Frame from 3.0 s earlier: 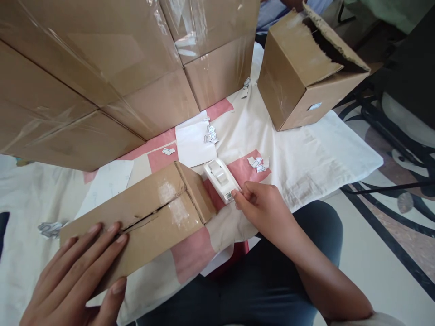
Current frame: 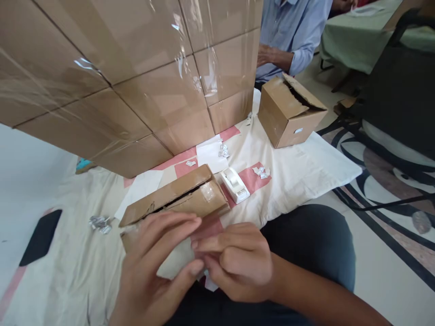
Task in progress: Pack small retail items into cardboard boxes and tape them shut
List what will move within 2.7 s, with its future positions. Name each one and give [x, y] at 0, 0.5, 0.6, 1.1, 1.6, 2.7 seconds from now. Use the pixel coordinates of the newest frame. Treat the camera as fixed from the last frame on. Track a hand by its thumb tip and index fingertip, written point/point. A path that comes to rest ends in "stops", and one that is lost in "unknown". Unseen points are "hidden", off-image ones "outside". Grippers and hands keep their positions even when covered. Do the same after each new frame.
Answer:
long cardboard box: [175, 206] [175, 206] [175, 206] [177, 209] [179, 205] [168, 216]
right hand: [207, 260]/[226, 283] [179, 260]/[201, 278] [185, 230]/[197, 243] [189, 206]/[184, 194] [190, 208]/[184, 196] [223, 144]/[222, 145]

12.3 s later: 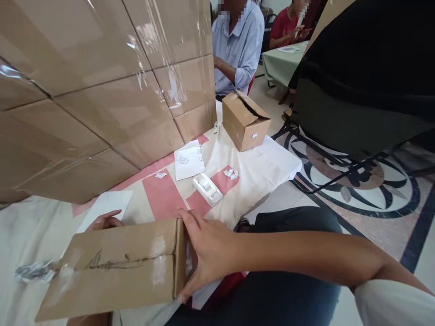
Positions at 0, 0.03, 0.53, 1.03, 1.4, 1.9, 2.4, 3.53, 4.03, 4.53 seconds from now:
long cardboard box: [116, 267] [117, 270] [243, 241] [280, 155] [262, 132] [256, 123] stops
cardboard box with torn flaps: hidden hidden hidden hidden hidden outside outside outside [114, 270] [115, 318]
blue, white and yellow packet: hidden hidden hidden outside outside outside outside hidden hidden [59, 308]
right hand: [179, 308]/[172, 213] [177, 313]/[172, 215] [286, 284]/[286, 230] [276, 175]/[306, 158] [258, 146]/[281, 133] unknown

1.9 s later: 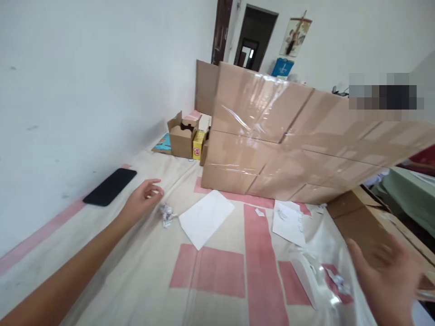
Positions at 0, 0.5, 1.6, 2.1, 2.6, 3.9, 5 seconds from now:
cardboard box with torn flaps: [182, 138] [178, 138] [155, 272] [277, 317] outside outside outside
blue, white and yellow packet: [162, 144] [164, 142] hidden hidden outside outside hidden
left hand: [167, 193]/[162, 183] [157, 140]/[161, 143] unknown

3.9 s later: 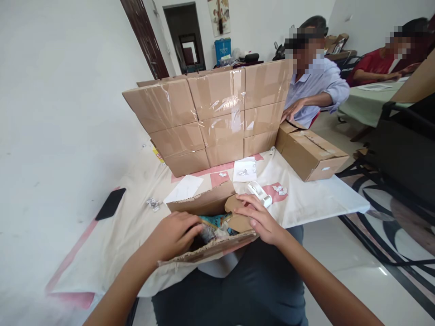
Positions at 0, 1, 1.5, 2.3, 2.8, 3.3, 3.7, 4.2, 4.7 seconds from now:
cardboard box with torn flaps: [207, 228] [204, 228] [208, 216] [189, 210] stops
left hand: [202, 228]/[204, 230] [170, 232]/[177, 211] [191, 218]/[195, 214] [264, 210]/[260, 188] [264, 207]/[255, 183] [265, 204]/[255, 183] [263, 205]/[255, 183] [256, 216]/[257, 219] [179, 214]/[180, 213]
right hand: [250, 223]/[234, 212] [235, 217]/[229, 196] [237, 203]/[224, 203] [267, 190]/[265, 196] [262, 190]/[268, 197] [266, 199]/[275, 208] [272, 201]/[275, 210] [262, 220]/[258, 222] [215, 200]/[207, 183]

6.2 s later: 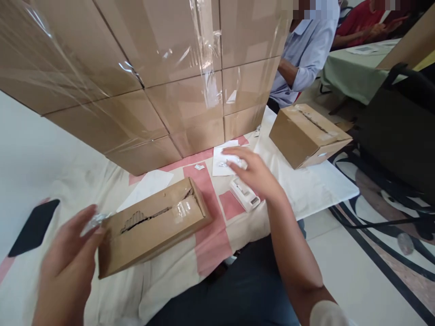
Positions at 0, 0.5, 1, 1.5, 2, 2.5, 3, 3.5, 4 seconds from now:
small white label sticker: hidden hidden [244, 144] [243, 136] [214, 187] [211, 182] [208, 189] [206, 198] [205, 197]
left hand: [113, 237]/[96, 211] [265, 248]/[269, 249] [260, 244]/[266, 240] [259, 244]/[264, 240] [259, 245]/[263, 241] [259, 245]/[263, 239] [257, 244]/[258, 243] stops
right hand: [229, 162]/[219, 153] [241, 152]/[233, 150] [246, 144]/[243, 140] [244, 134]/[245, 133] [217, 189]/[207, 175] [217, 185]/[199, 169] [215, 190]/[192, 176] [211, 197]/[193, 179] [207, 197]/[190, 180]

